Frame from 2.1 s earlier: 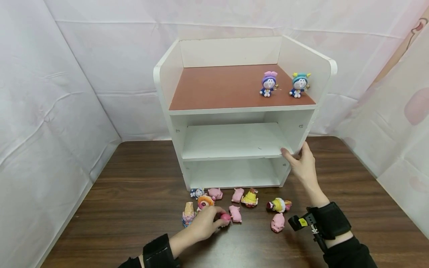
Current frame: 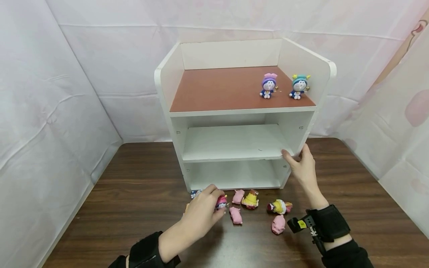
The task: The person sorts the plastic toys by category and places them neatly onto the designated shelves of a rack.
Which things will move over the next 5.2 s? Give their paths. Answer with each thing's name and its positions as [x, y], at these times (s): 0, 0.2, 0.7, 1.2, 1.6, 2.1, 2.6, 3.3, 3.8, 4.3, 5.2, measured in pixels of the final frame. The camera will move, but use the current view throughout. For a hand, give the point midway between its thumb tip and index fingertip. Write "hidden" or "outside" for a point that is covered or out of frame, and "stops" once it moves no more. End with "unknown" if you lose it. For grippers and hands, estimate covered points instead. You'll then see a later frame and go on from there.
Doraemon figure with pink hat: [221, 203] [221, 196] [220, 160] [224, 122] [226, 92] [230, 89] stops
left hand: [224, 204] [224, 195] [224, 159] unknown

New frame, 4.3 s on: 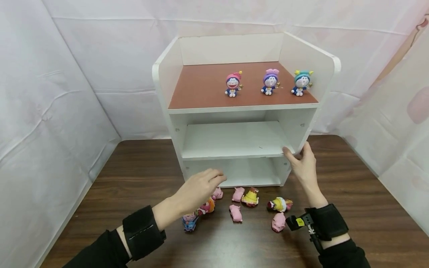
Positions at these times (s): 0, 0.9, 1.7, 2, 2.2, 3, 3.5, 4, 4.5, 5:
Doraemon figure with white horned hat: hidden hidden hidden [200, 191] [201, 191] [198, 192] [198, 187] [200, 175] [195, 154] [189, 124]
left hand: [220, 182] [203, 193] [198, 195] [198, 194] [199, 193] [197, 196] [200, 189] [202, 176] [196, 153] [191, 121]

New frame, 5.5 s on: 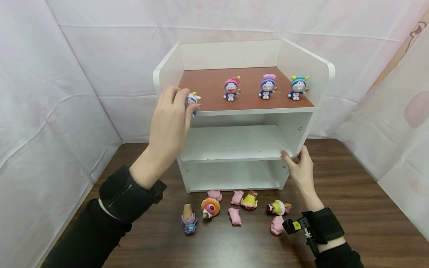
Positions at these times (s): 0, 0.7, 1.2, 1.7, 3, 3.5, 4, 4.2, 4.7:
Doraemon figure with white horned hat: [192, 103] [192, 91] [192, 91] [192, 91] [187, 92] stops
blue Stitch ice cream cone toy: [189, 220] [189, 220] [189, 220] [189, 220] [189, 220] [189, 220] [189, 220] [189, 220] [193, 227]
left hand: [192, 98] [191, 89] [190, 89] [190, 88] [210, 148] [207, 193] [195, 217] [192, 222] [194, 225]

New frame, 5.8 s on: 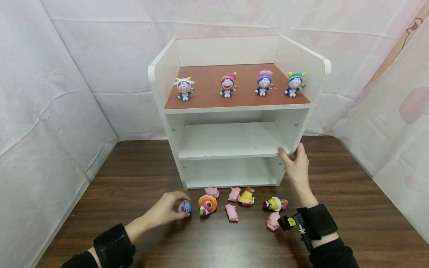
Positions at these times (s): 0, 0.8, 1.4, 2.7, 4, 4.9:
blue Stitch ice cream cone toy: [184, 208] [179, 203] [180, 205] [185, 185] [197, 137] [196, 136]
left hand: [187, 210] [181, 203] [180, 206] [187, 185] [193, 138] [194, 133]

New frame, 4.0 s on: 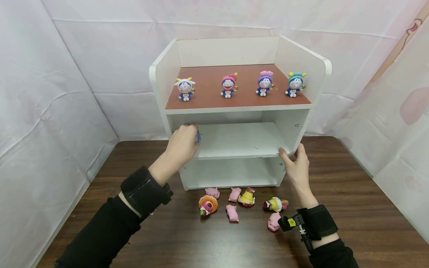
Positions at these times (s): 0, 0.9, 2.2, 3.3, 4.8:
left hand: [194, 139] [195, 133] [203, 186] [206, 208] [210, 207]

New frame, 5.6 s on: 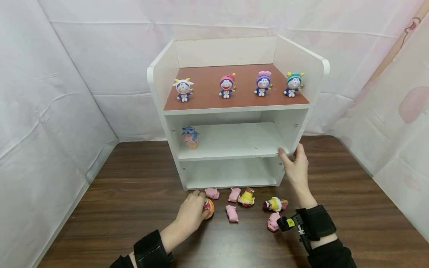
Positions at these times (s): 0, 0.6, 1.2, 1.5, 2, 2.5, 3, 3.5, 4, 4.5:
pink bear orange donut toy: [208, 208] [211, 204] [222, 170] [224, 154] [225, 142] [227, 139] [227, 139] [222, 137] stops
left hand: [206, 208] [209, 203] [220, 170] [221, 153] [221, 138] [223, 135] [223, 134] [220, 130] [188, 141] [169, 148]

